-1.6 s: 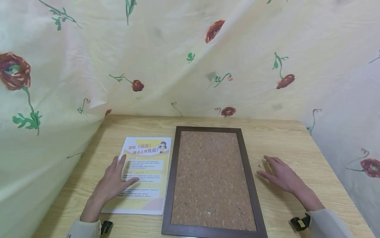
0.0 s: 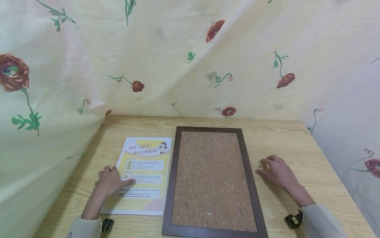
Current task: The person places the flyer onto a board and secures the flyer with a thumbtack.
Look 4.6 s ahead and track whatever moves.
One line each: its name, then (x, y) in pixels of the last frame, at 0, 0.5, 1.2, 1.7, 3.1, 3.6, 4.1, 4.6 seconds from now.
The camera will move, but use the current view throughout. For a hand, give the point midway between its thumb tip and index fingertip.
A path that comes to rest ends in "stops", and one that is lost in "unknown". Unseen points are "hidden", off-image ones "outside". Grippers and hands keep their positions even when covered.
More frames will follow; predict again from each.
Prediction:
left hand: (131, 177) (130, 181) (128, 180) (128, 180) (122, 181) (122, 179) (118, 175) (116, 172)

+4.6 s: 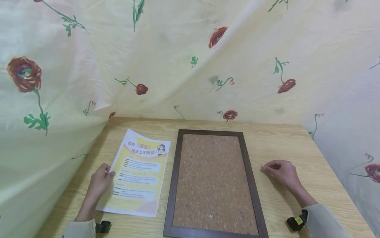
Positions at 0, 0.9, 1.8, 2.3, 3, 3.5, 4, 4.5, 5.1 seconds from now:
yellow and white flyer: (138, 173) (137, 171) (135, 168) (137, 165) (146, 164) (152, 163) (159, 162) (167, 162) (177, 163)
small metal thumbtack: (262, 169) (263, 166) (267, 165) (267, 163) (267, 161) (267, 159) (265, 157) (263, 153) (259, 149)
left hand: (119, 172) (119, 171) (116, 170) (119, 167) (127, 165) (133, 164) (140, 162) (148, 162) (158, 161)
right hand: (270, 168) (272, 166) (274, 166) (274, 164) (274, 162) (274, 159) (273, 156) (270, 153) (266, 149)

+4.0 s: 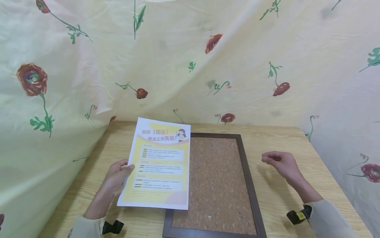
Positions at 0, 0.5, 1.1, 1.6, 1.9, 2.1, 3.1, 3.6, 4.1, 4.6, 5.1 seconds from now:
yellow and white flyer: (159, 163) (166, 164) (176, 165) (182, 166) (186, 169) (188, 169) (193, 170) (196, 172) (199, 174) (201, 175) (204, 177)
small metal thumbtack: (262, 157) (259, 154) (255, 150) (253, 147) (252, 146) (251, 145) stops
left hand: (140, 164) (148, 163) (158, 163) (165, 164) (169, 166) (171, 167) (175, 167) (179, 168) (182, 170) (185, 171) (188, 171)
right hand: (269, 156) (267, 153) (263, 150) (260, 147) (259, 146) (258, 145) stops

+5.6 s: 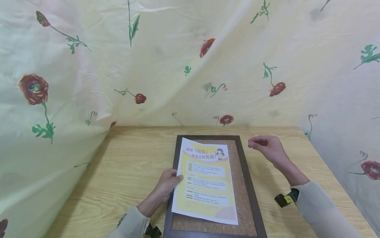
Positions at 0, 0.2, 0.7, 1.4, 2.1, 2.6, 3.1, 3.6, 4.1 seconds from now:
small metal thumbtack: (248, 142) (248, 142) (246, 141) (245, 141) (244, 141) (244, 140) (243, 140) stops
right hand: (256, 142) (256, 142) (253, 142) (253, 141) (252, 141) (251, 140) (250, 140) stops

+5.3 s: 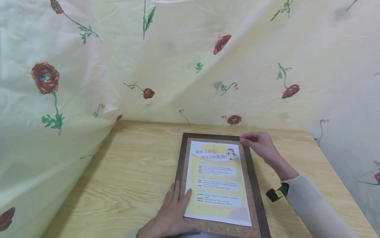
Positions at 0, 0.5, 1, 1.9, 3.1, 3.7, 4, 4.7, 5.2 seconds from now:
small metal thumbtack: (240, 139) (235, 138) (230, 137) (222, 136) (215, 140) (214, 143) stops
left hand: (203, 207) (202, 212) (201, 214) stops
right hand: (247, 139) (242, 138) (236, 137) (228, 136) (223, 139) (221, 142) stops

